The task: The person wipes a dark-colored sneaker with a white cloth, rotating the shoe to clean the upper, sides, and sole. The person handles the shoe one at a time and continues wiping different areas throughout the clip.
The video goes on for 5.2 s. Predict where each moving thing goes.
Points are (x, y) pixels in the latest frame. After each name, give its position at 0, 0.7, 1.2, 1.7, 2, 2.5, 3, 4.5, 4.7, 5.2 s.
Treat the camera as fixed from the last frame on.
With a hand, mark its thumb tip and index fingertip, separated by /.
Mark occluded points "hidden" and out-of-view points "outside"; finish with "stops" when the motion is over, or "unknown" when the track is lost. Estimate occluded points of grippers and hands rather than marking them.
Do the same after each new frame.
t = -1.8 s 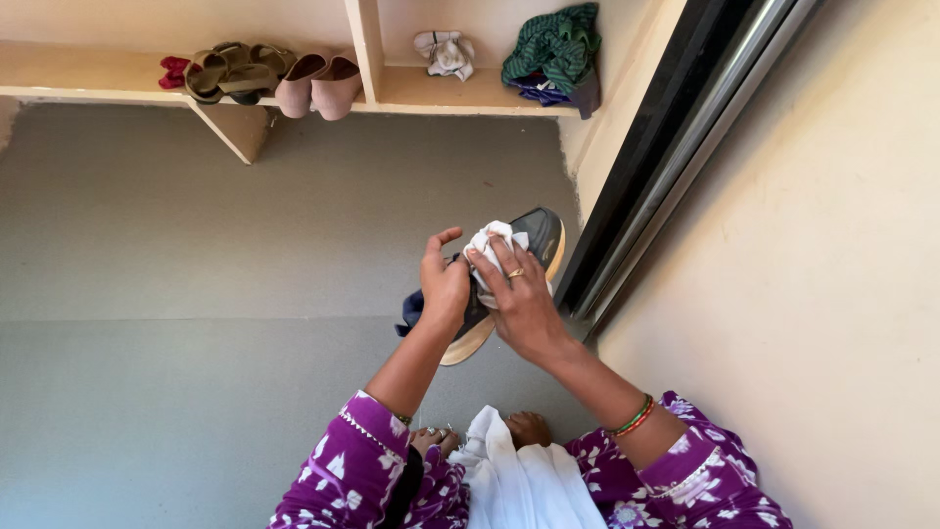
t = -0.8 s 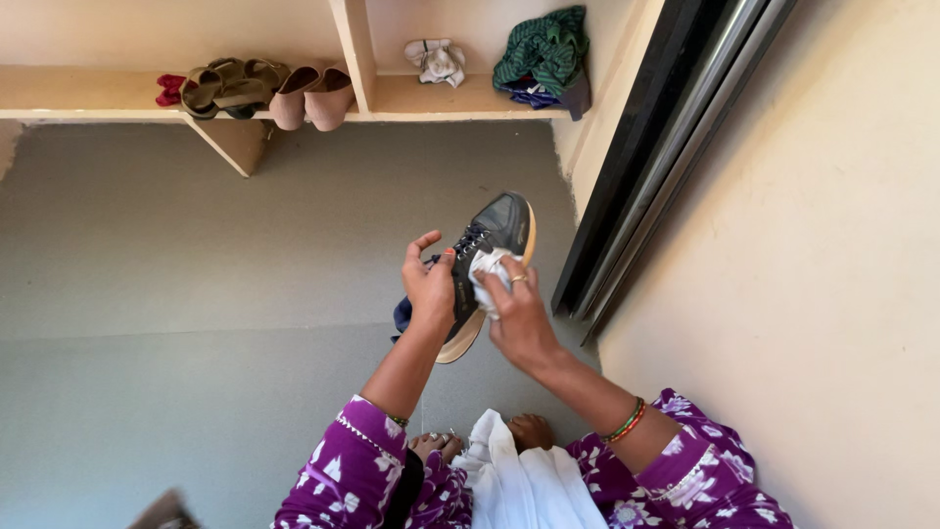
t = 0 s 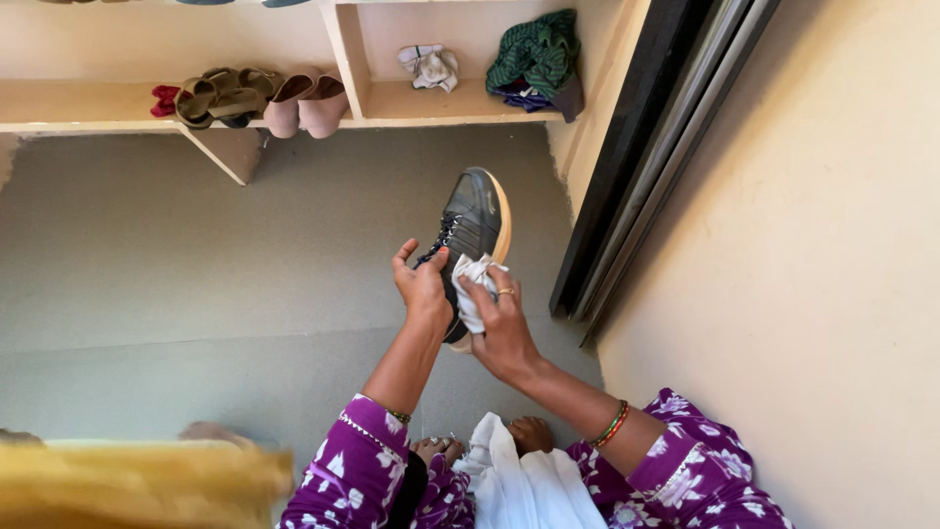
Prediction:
dark sneaker with cream sole: (467, 253) (477, 262) (437, 246) (468, 280) (477, 289) (487, 293) (481, 292) (484, 290) (477, 285) (474, 277)
white wiping cloth: (474, 287) (520, 245) (456, 323) (487, 262) (541, 237) (536, 259) (559, 251) (495, 291) (522, 279) (570, 248)
left hand: (443, 251)/(414, 238) (453, 257)/(434, 242) (410, 248)/(394, 240) (465, 272)/(440, 240) (485, 285)/(457, 242) (480, 288)/(474, 232) (486, 302)/(491, 238) (464, 256)/(438, 255) (450, 249)/(434, 253) (476, 287)/(416, 209)
right hand: (481, 321)/(463, 279) (516, 265)/(515, 226) (476, 353)/(449, 330) (504, 291)/(476, 265) (556, 267)/(530, 237) (546, 292)/(527, 256) (562, 243)/(561, 220) (509, 315)/(487, 294) (521, 297)/(511, 276) (554, 254)/(561, 235)

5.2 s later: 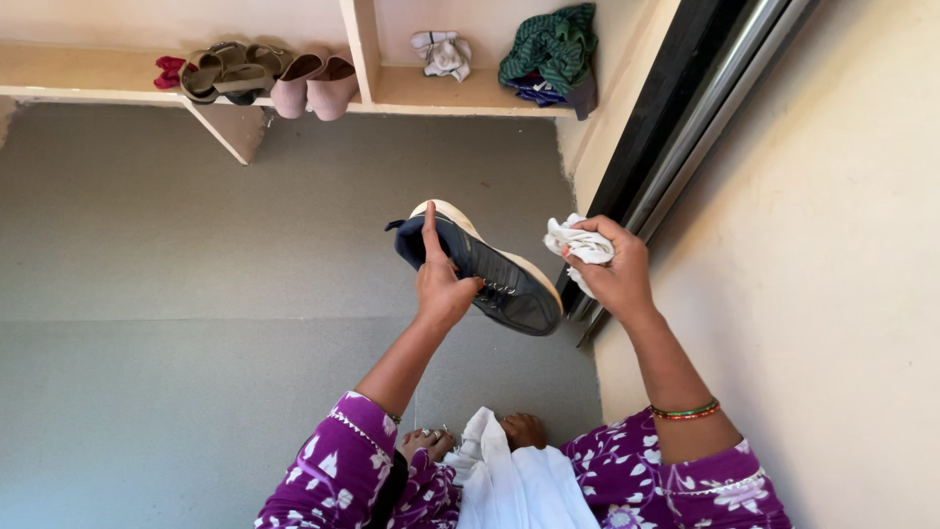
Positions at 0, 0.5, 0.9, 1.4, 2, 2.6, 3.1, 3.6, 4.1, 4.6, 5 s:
dark sneaker with cream sole: (479, 270) (501, 326) (494, 313) (439, 292) (475, 296) (424, 265) (466, 286) (447, 270) (460, 282) (460, 268) (479, 277)
white wiping cloth: (579, 247) (549, 236) (522, 222) (465, 276) (534, 223) (471, 294) (503, 267) (500, 293) (521, 252) (500, 248) (488, 252)
left hand: (479, 280)/(424, 198) (499, 313)/(461, 227) (501, 324)/(509, 239) (445, 286)/(415, 224) (477, 299)/(479, 233) (427, 250)/(397, 204) (463, 271)/(446, 228) (437, 252)/(411, 220) (441, 262)/(446, 246) (436, 258)/(435, 242) (455, 265)/(455, 251)
right hand: (561, 252)/(570, 232) (543, 242)/(547, 215) (513, 243)/(514, 209) (473, 318)/(457, 264) (553, 245)/(532, 217) (489, 317)/(465, 286) (522, 279)/(496, 255) (525, 304)/(495, 299) (514, 286)/(497, 255) (502, 280)/(485, 255) (494, 293)/(468, 264)

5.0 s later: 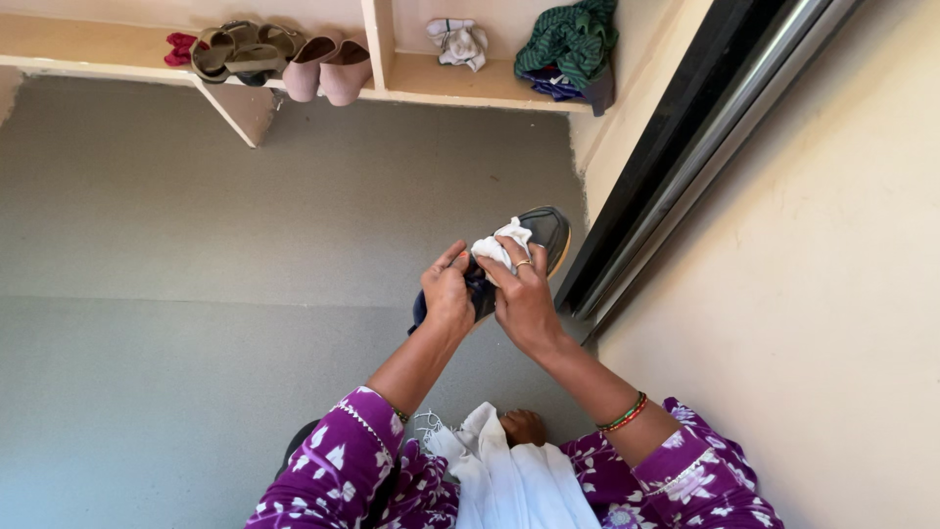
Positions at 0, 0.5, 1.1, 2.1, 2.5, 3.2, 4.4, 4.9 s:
dark sneaker with cream sole: (488, 270) (482, 248) (477, 229) (456, 204) (485, 221) (459, 209) (465, 262) (520, 285)
white wiping cloth: (501, 245) (532, 225) (478, 292) (481, 292) (522, 250) (485, 296) (528, 259) (574, 210)
left hand: (464, 257)/(465, 243) (447, 244)/(452, 230) (418, 238)/(432, 226) (394, 229)/(409, 214) (424, 237)/(438, 226) (403, 233)/(414, 219) (499, 290)/(495, 279) (508, 336)/(519, 335)
right hand: (505, 288)/(481, 257) (534, 262)/(518, 227) (481, 311)/(467, 278) (487, 303)/(477, 274) (520, 259)/(526, 230) (486, 292)/(485, 267) (536, 278)/(519, 253) (579, 224)/(577, 188)

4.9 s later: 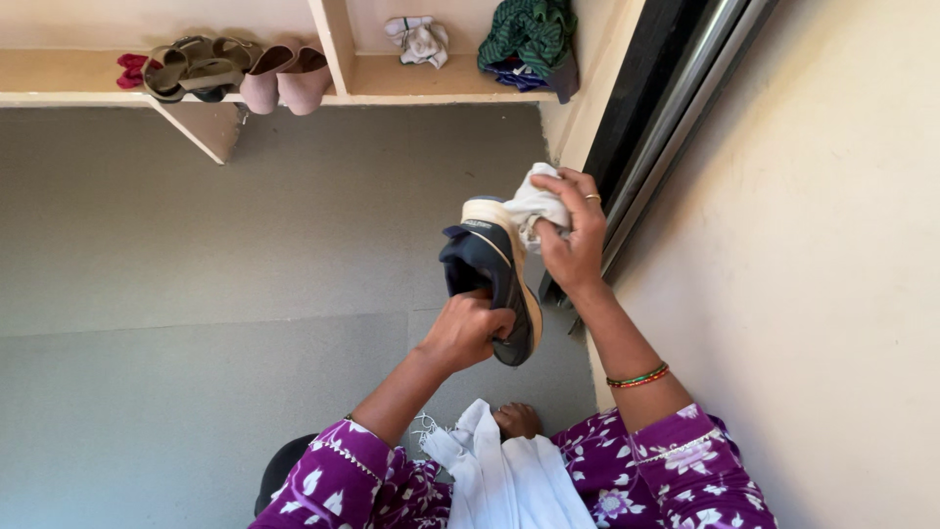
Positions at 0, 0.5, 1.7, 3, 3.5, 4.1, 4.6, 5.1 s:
dark sneaker with cream sole: (493, 282) (454, 269) (459, 274) (440, 235) (453, 242) (452, 279) (443, 271) (463, 259)
white wiping cloth: (536, 203) (469, 227) (468, 246) (448, 285) (469, 259) (508, 224) (493, 247) (530, 213)
left hand: (486, 335)/(496, 332) (469, 307)/(471, 307) (451, 271)/(423, 245) (387, 255)/(393, 245) (412, 263)/(416, 255) (431, 269)/(439, 261) (404, 265)/(414, 254) (419, 272)/(424, 261)
right hand: (543, 217)/(536, 181) (479, 253)/(459, 224) (489, 283)/(447, 247) (459, 305)/(438, 281) (470, 285)/(454, 251) (512, 255)/(491, 230) (506, 270)/(476, 246) (520, 228)/(523, 189)

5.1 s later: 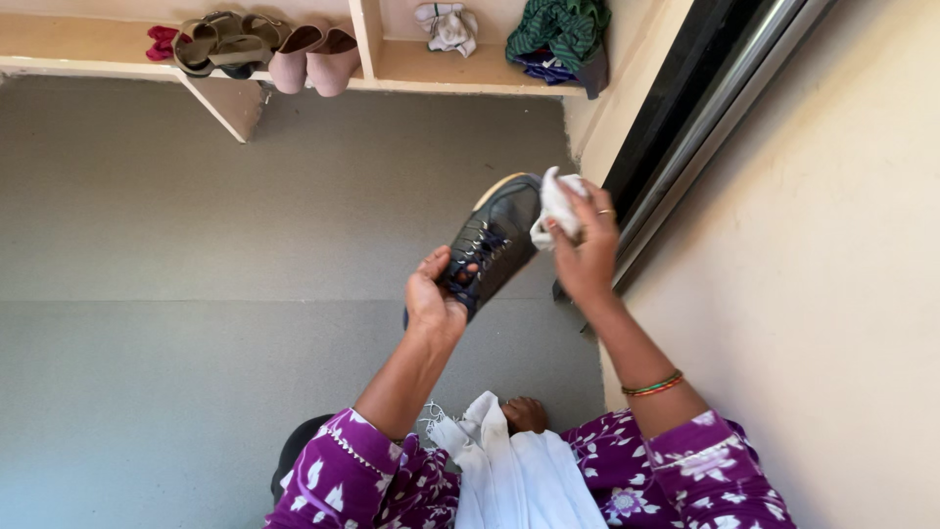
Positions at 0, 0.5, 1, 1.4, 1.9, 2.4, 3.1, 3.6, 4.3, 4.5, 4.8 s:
dark sneaker with cream sole: (485, 250) (467, 222) (459, 213) (475, 296) (470, 297) (468, 283) (472, 269) (470, 266) (457, 264) (472, 269) (474, 272)
white wiping cloth: (558, 207) (486, 263) (485, 278) (502, 265) (518, 250) (497, 268) (508, 242) (499, 251) (487, 251) (536, 228) (538, 231)
left hand: (440, 260)/(446, 250) (422, 253)/(420, 239) (415, 258)/(420, 242) (489, 292)/(463, 235) (477, 287)/(469, 246) (450, 229)/(448, 231) (426, 227)/(443, 239) (421, 217)/(432, 237) (394, 225)/(408, 242) (395, 234)/(412, 247) (386, 237)/(410, 247)
right hand: (547, 222)/(554, 181) (486, 297)/(481, 241) (461, 299)/(483, 254) (497, 274)/(498, 253) (516, 224)/(514, 223) (495, 300)/(489, 249) (504, 248)/(510, 227) (498, 257)/(497, 231) (485, 273)/(483, 245) (538, 228)/(542, 203) (535, 221)/(542, 214)

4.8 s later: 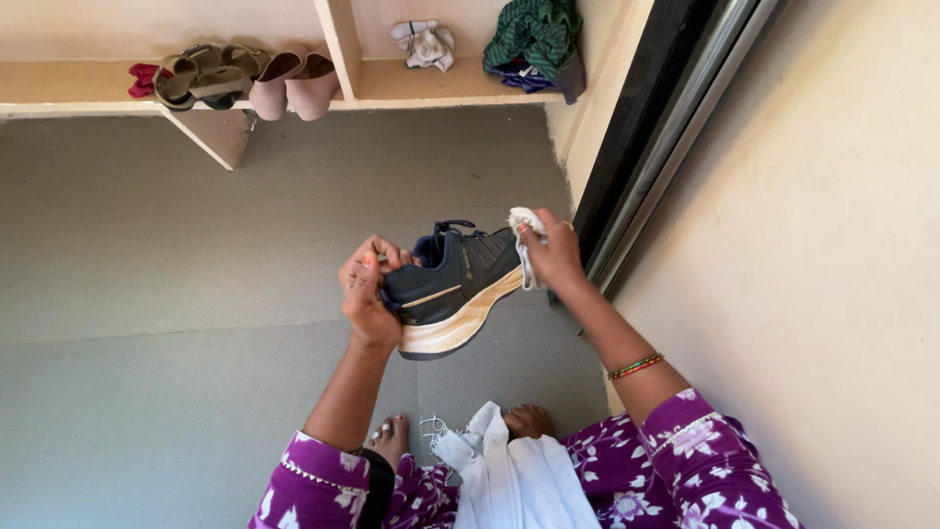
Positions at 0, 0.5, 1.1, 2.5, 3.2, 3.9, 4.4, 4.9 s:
dark sneaker with cream sole: (458, 285) (443, 282) (457, 279) (455, 284) (478, 297) (477, 271) (450, 264) (481, 288)
white wiping cloth: (524, 238) (481, 282) (454, 276) (522, 226) (554, 223) (555, 225) (535, 246) (517, 218)
left hand: (367, 257)/(393, 264) (403, 236)/(413, 257) (407, 235)/(419, 253) (366, 249)/(377, 266) (399, 273)/(397, 282) (420, 235)/(396, 236) (447, 255)/(416, 236) (482, 295)/(457, 226)
right hand: (520, 228)/(527, 221) (474, 289)/(467, 264) (453, 307)/(446, 293) (523, 227)/(521, 216) (545, 223)/(546, 214) (529, 240)/(547, 216) (525, 266)/(522, 242) (515, 232)/(510, 199)

